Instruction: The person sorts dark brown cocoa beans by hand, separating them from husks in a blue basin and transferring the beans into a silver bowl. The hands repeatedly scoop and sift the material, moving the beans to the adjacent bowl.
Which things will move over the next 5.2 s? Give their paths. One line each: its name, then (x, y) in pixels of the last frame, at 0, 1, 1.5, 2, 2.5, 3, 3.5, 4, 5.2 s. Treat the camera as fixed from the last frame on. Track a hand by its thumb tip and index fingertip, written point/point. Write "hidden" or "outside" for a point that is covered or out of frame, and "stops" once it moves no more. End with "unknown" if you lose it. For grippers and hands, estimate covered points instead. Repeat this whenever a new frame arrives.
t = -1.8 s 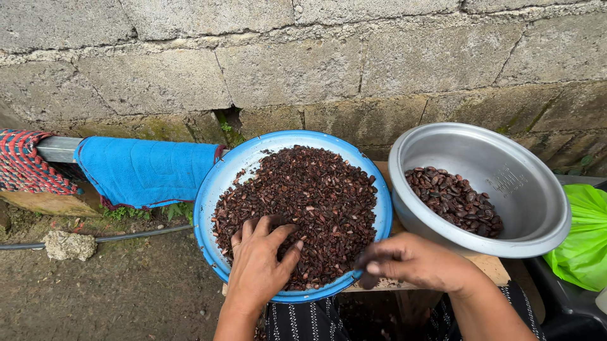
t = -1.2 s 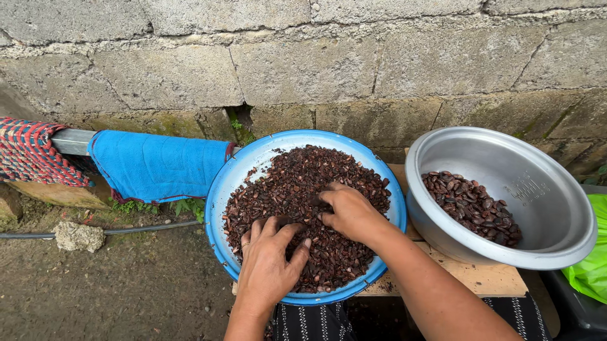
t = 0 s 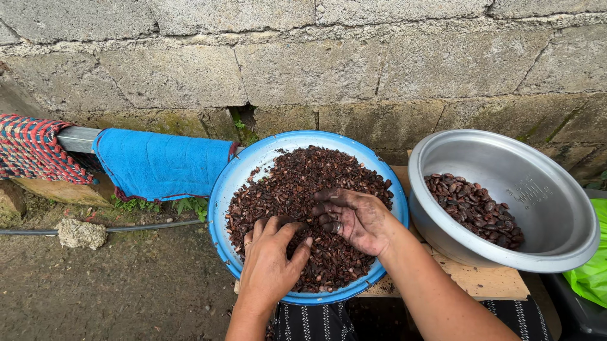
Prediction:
right hand: (336, 194)/(320, 197) (334, 211)/(333, 204) (352, 179)/(346, 183) (318, 212)/(324, 207) (331, 194)/(332, 196) (336, 197)/(334, 199) (337, 201)/(331, 205) (349, 195)/(341, 215) (337, 225)/(344, 216)

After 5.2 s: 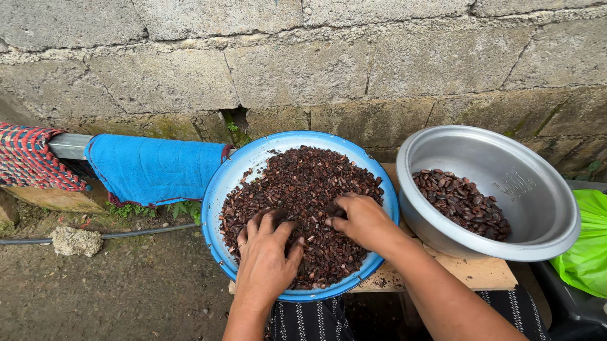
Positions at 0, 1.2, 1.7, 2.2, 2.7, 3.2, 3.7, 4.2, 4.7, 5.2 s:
left hand: (301, 242)/(296, 221) (289, 238)/(282, 219) (290, 239)/(284, 219) (281, 236)/(272, 225) (277, 237)/(270, 212) (278, 238)/(276, 214) (280, 239)/(279, 212) (282, 238)/(284, 215) (282, 234)/(277, 223) (282, 231)/(277, 227)
right hand: (329, 223)/(336, 214) (380, 210)/(369, 190) (346, 200)/(347, 183) (322, 201)/(312, 191) (294, 225)/(291, 209) (311, 209)/(306, 199) (296, 230)/(293, 212) (313, 221)/(309, 218) (368, 272)/(360, 266) (340, 256)/(335, 245)

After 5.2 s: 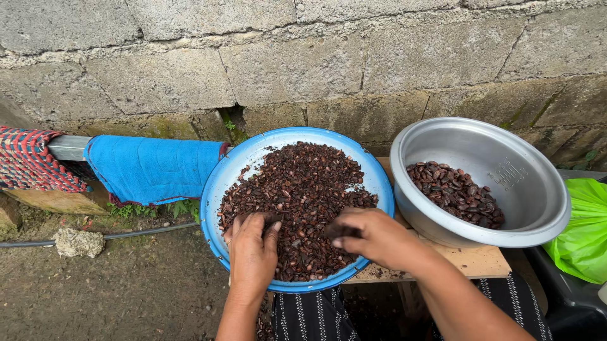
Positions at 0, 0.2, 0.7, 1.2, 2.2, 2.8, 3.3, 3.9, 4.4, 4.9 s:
left hand: (278, 226)/(274, 221) (279, 227)/(275, 221) (279, 228)/(276, 218) (300, 235)/(296, 220) (287, 225)/(281, 212) (284, 207)/(273, 200) (272, 211)/(277, 204) (262, 207)/(264, 206) (246, 208)/(259, 204) (357, 269)/(354, 261)
right hand: (336, 248)/(331, 238) (310, 242)/(307, 223) (312, 229)/(309, 223) (332, 224)/(327, 220) (391, 298)/(386, 289) (340, 231)/(335, 222) (289, 196)/(290, 184) (293, 199)/(287, 191) (284, 202)/(282, 197) (377, 273)/(372, 265)

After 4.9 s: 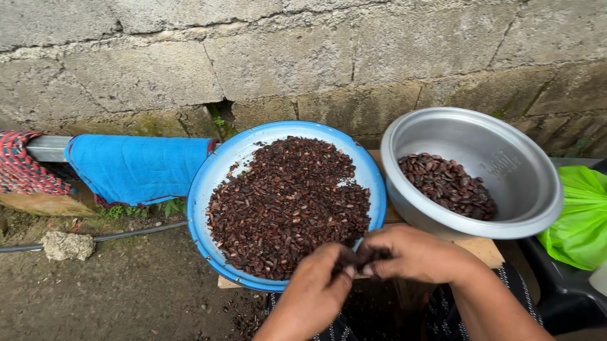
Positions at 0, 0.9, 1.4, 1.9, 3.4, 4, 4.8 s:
left hand: (350, 272)/(347, 263) (284, 239)/(286, 225) (278, 233)/(278, 221) (288, 231)/(286, 213) (288, 223)/(282, 220) (303, 236)/(292, 233) (334, 266)/(331, 257)
right hand: (371, 274)/(366, 265) (313, 229)/(308, 208) (306, 225)/(302, 211) (325, 209)/(317, 206) (325, 219)/(330, 211) (352, 239)/(345, 226) (371, 269)/(366, 251)

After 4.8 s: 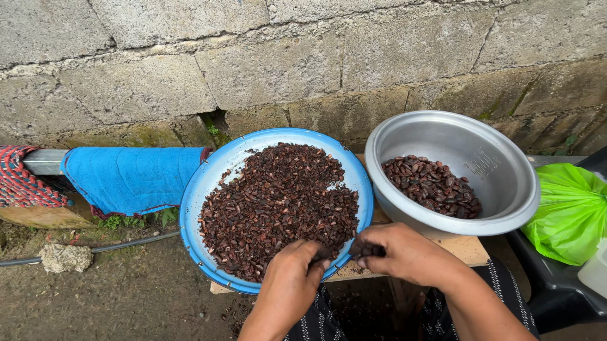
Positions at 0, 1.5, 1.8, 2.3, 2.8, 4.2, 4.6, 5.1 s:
left hand: (325, 266)/(322, 257) (306, 248)/(304, 244) (316, 253)/(317, 244) (319, 262)/(323, 241) (316, 248)/(314, 243) (336, 274)/(337, 262) (317, 247)/(320, 231) (313, 239)/(310, 232)
right hand: (361, 268)/(356, 252) (333, 246)/(332, 236) (337, 242)/(336, 237) (357, 251)/(349, 245) (351, 263)/(349, 256) (345, 214)/(340, 197) (343, 214)/(339, 203) (360, 243)/(351, 236)

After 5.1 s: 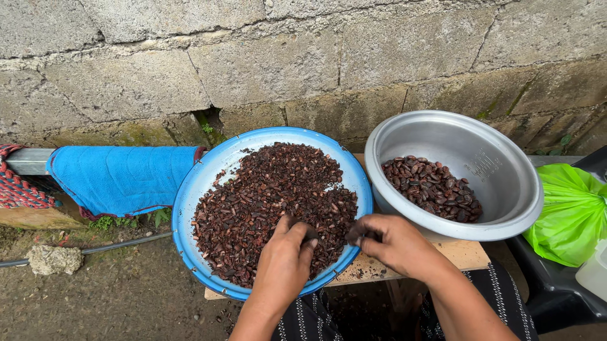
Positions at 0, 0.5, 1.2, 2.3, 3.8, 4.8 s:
left hand: (312, 243)/(309, 236) (321, 252)/(318, 246) (323, 215)/(322, 199) (328, 215)/(329, 196) (345, 263)/(347, 259) (258, 235)/(254, 229)
right hand: (360, 247)/(350, 239) (355, 265)/(352, 257) (359, 269)/(354, 258) (351, 230)/(349, 215) (352, 235)/(353, 213) (341, 214)/(337, 201)

